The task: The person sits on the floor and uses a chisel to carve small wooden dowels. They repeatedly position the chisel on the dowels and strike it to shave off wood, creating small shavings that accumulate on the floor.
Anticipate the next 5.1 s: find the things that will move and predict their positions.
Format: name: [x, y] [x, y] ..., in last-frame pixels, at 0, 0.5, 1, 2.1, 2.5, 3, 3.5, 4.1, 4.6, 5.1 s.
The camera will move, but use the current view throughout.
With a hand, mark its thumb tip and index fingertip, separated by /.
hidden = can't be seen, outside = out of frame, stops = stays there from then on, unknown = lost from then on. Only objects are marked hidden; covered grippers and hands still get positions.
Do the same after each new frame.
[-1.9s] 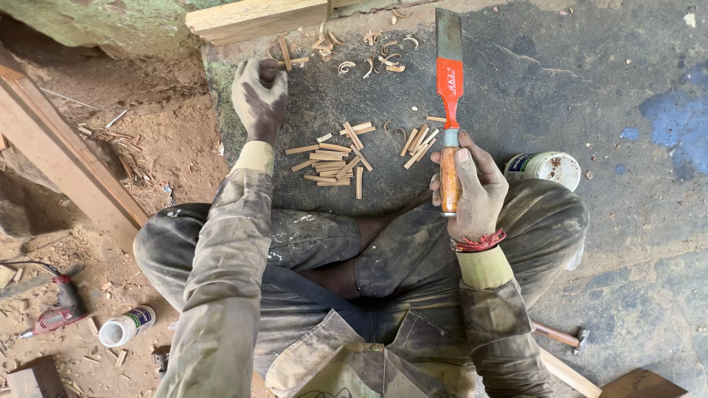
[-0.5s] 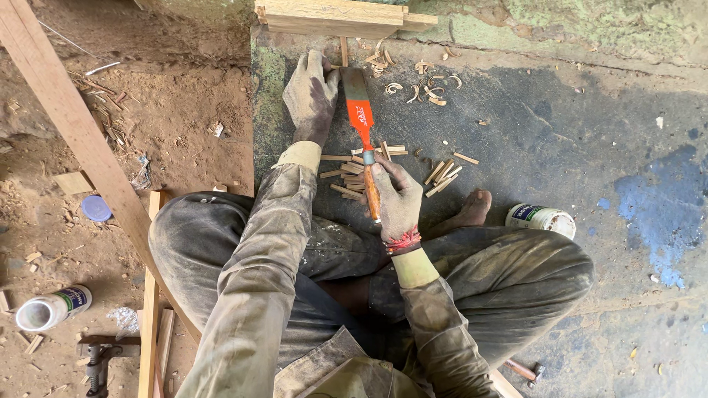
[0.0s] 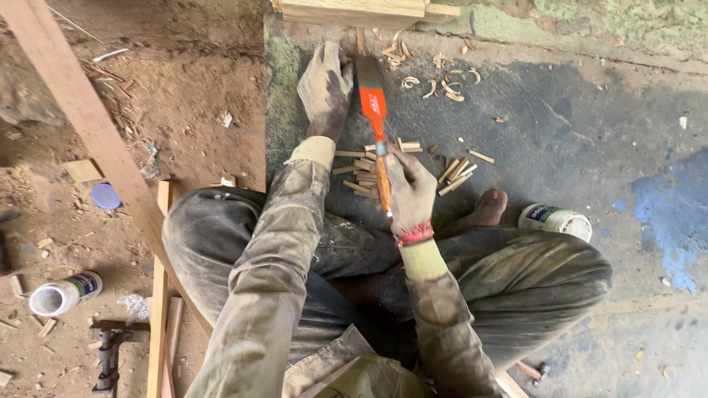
chisel with orange blade and wooden handle: [378, 129] [375, 110] [418, 141] [384, 140] [380, 136] [374, 123] [374, 117] [419, 151] [400, 152] [380, 134]
left hand: [348, 66]/[339, 59] [348, 62]/[344, 61] [358, 64]/[352, 57] [353, 73]/[339, 57] [352, 65]/[324, 43] [351, 74]/[324, 46] [350, 73]/[319, 44] [355, 60]/[352, 57] [361, 66]/[353, 57] [351, 68]/[342, 54]
right hand: [389, 159]/[385, 150] [383, 134]/[378, 127] [426, 174]/[421, 159] [394, 168]/[389, 159] [392, 166]/[387, 155] [385, 155]/[382, 144] [386, 150]/[383, 143] [429, 187]/[424, 172] [410, 185]/[406, 170] [389, 160]/[387, 150]

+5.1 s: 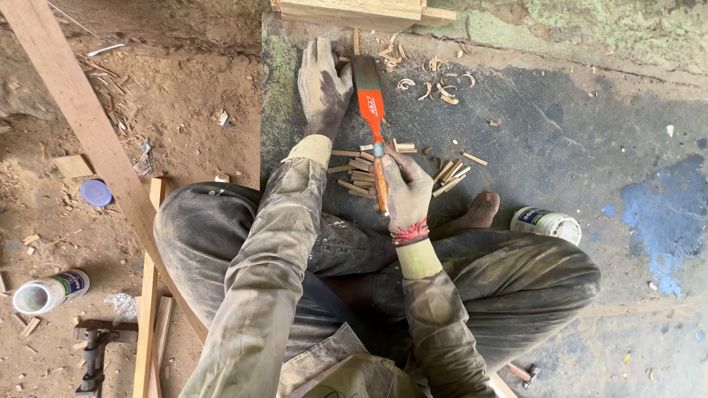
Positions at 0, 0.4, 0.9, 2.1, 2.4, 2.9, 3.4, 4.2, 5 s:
chisel with orange blade and wooden handle: [376, 133] [372, 118] [404, 148] [374, 131] [372, 131] [369, 128] [461, 145] [539, 179] [526, 175]
left hand: [348, 67]/[339, 52] [350, 61]/[343, 49] [355, 65]/[352, 55] [343, 63]/[328, 40] [349, 69]/[327, 43] [346, 63]/[335, 49] [344, 54]/[337, 53] [450, 173]/[444, 169] [399, 143]/[404, 134]
right hand: [385, 159]/[383, 149] [381, 145]/[381, 133] [413, 181]/[409, 166] [383, 160]/[380, 149] [381, 158]/[382, 144] [377, 150]/[379, 136] [475, 185]/[469, 167] [539, 218]/[532, 193] [530, 213]/[521, 189]

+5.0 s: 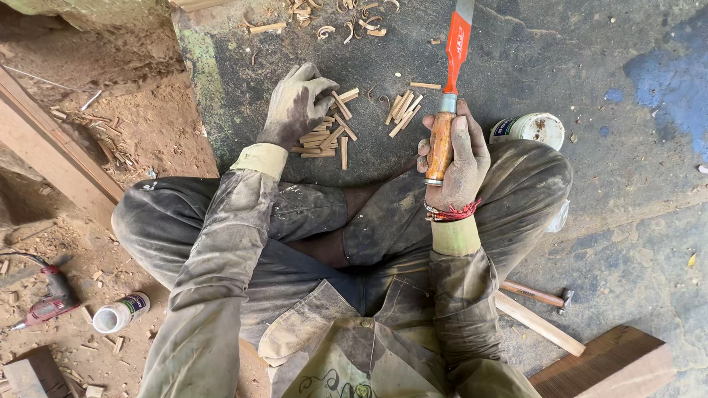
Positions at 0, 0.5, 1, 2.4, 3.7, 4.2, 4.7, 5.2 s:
chisel with orange blade and wooden handle: [451, 82] [450, 84] [446, 82] [406, 87] [293, 96] [282, 85] [288, 87] [337, 86]
small wooden dowel: [346, 94] [344, 95] [296, 38] [266, 12] stops
left hand: [331, 99]/[334, 88] [333, 106]/[326, 99] [288, 58]/[282, 62] [272, 36]/[262, 42] [266, 40]/[258, 42] [255, 51]/[255, 46] [268, 52]/[260, 54] [267, 37]/[264, 29]
right hand: [465, 121]/[458, 100] [464, 122]/[457, 101] [461, 121]/[453, 102] [418, 126]/[414, 109] [309, 120]/[307, 109] [298, 109]/[297, 98] [302, 108]/[302, 93] [352, 114]/[349, 101]

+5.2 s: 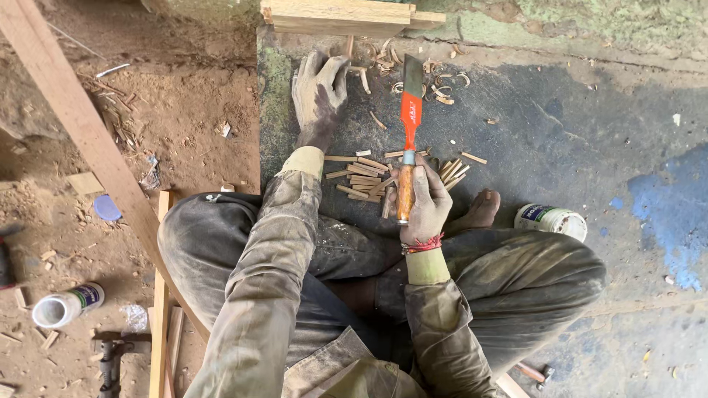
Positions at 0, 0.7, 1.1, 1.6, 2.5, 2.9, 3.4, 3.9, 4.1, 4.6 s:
chisel with orange blade and wooden handle: [409, 139] [371, 144] [365, 152] [366, 141] [367, 118] [405, 148] [394, 146] [374, 145] [372, 144] [363, 129]
left hand: [347, 68]/[346, 60] [343, 73]/[331, 57] [343, 73]/[326, 52] [342, 71]/[331, 56] [344, 73]/[322, 54] [341, 61]/[337, 55] [350, 74]/[347, 68] [343, 76]/[330, 58] [341, 76]/[331, 58] [333, 68]/[318, 48]
right hand: [420, 170]/[414, 155] [377, 176]/[376, 161] [369, 180]/[372, 164] [370, 170]/[371, 157] [371, 145]/[372, 132] [412, 180]/[410, 165] [399, 178]/[399, 164] [382, 175]/[381, 161] [381, 172]/[379, 160] [370, 161]/[367, 148]

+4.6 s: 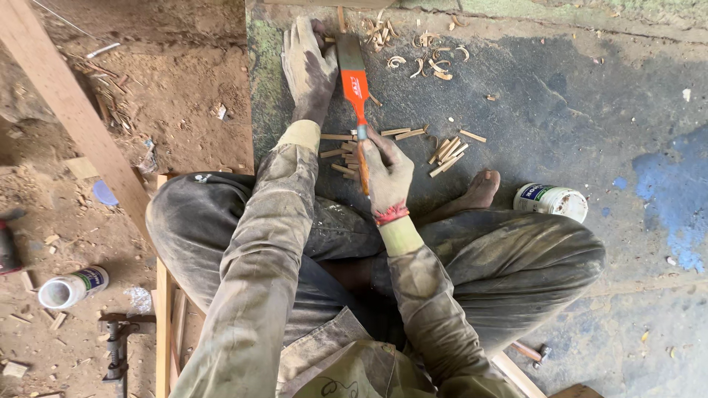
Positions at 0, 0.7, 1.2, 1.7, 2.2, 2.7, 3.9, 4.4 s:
chisel with orange blade and wooden handle: [360, 115] [361, 119] [365, 127] [362, 116] [359, 111] [403, 133] [359, 118] [355, 116]
left hand: [329, 50]/[315, 29] [335, 51]/[315, 31] [333, 50]/[321, 30] [332, 56]/[317, 36] [331, 59]/[315, 39] [338, 47]/[336, 39] [334, 52]/[311, 28] [338, 53]/[319, 38]
right hand: [366, 148]/[364, 135] [367, 143]/[371, 127] [375, 155]/[373, 141] [372, 146]/[370, 135] [366, 135]/[368, 125] [410, 167]/[409, 152] [365, 149]/[364, 136] [362, 148]/[363, 135]

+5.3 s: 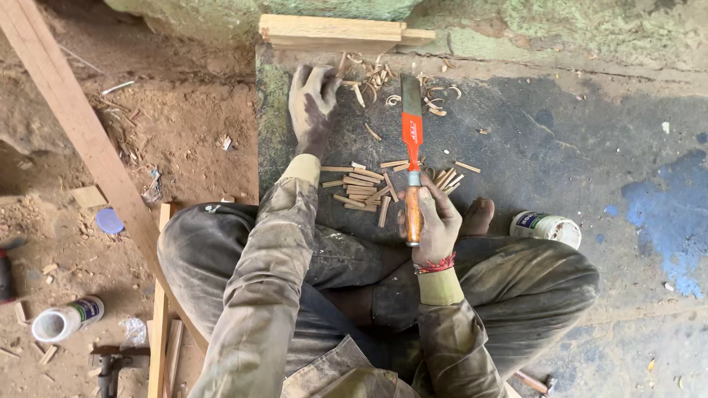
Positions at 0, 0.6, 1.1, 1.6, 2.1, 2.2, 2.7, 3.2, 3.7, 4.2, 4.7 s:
chisel with orange blade and wooden handle: [413, 157] [396, 157] [437, 151] [583, 186] [553, 176] [551, 175] [543, 170] [533, 168] [528, 167] [517, 161] [508, 154]
small wooden dowel: [341, 65] [343, 65] [363, 70] [438, 164] hidden hidden hidden hidden hidden hidden hidden
small wooden dowel: [394, 164] [394, 164] [394, 164] [394, 164] [394, 164] [401, 159] [400, 135] [368, 99] [378, 110] [359, 82] [341, 57]
left hand: [334, 78]/[330, 72] [341, 81]/[331, 83] [342, 85]/[346, 80] [425, 161]/[415, 160] [392, 152]/[391, 151] [389, 153]/[388, 153] [392, 136]/[388, 133] [360, 101]/[357, 100] [370, 110]/[371, 85] [332, 58]/[328, 59] [340, 83]/[339, 71]
right hand: [424, 191]/[421, 177] [406, 188]/[401, 174] [445, 187]/[441, 168] [573, 224]/[574, 202] [550, 214]/[548, 190] [548, 213]/[546, 188] [540, 209]/[537, 185] [534, 206]/[529, 183] [529, 203]/[523, 182] [522, 197]/[515, 178] [513, 190]/[509, 172]

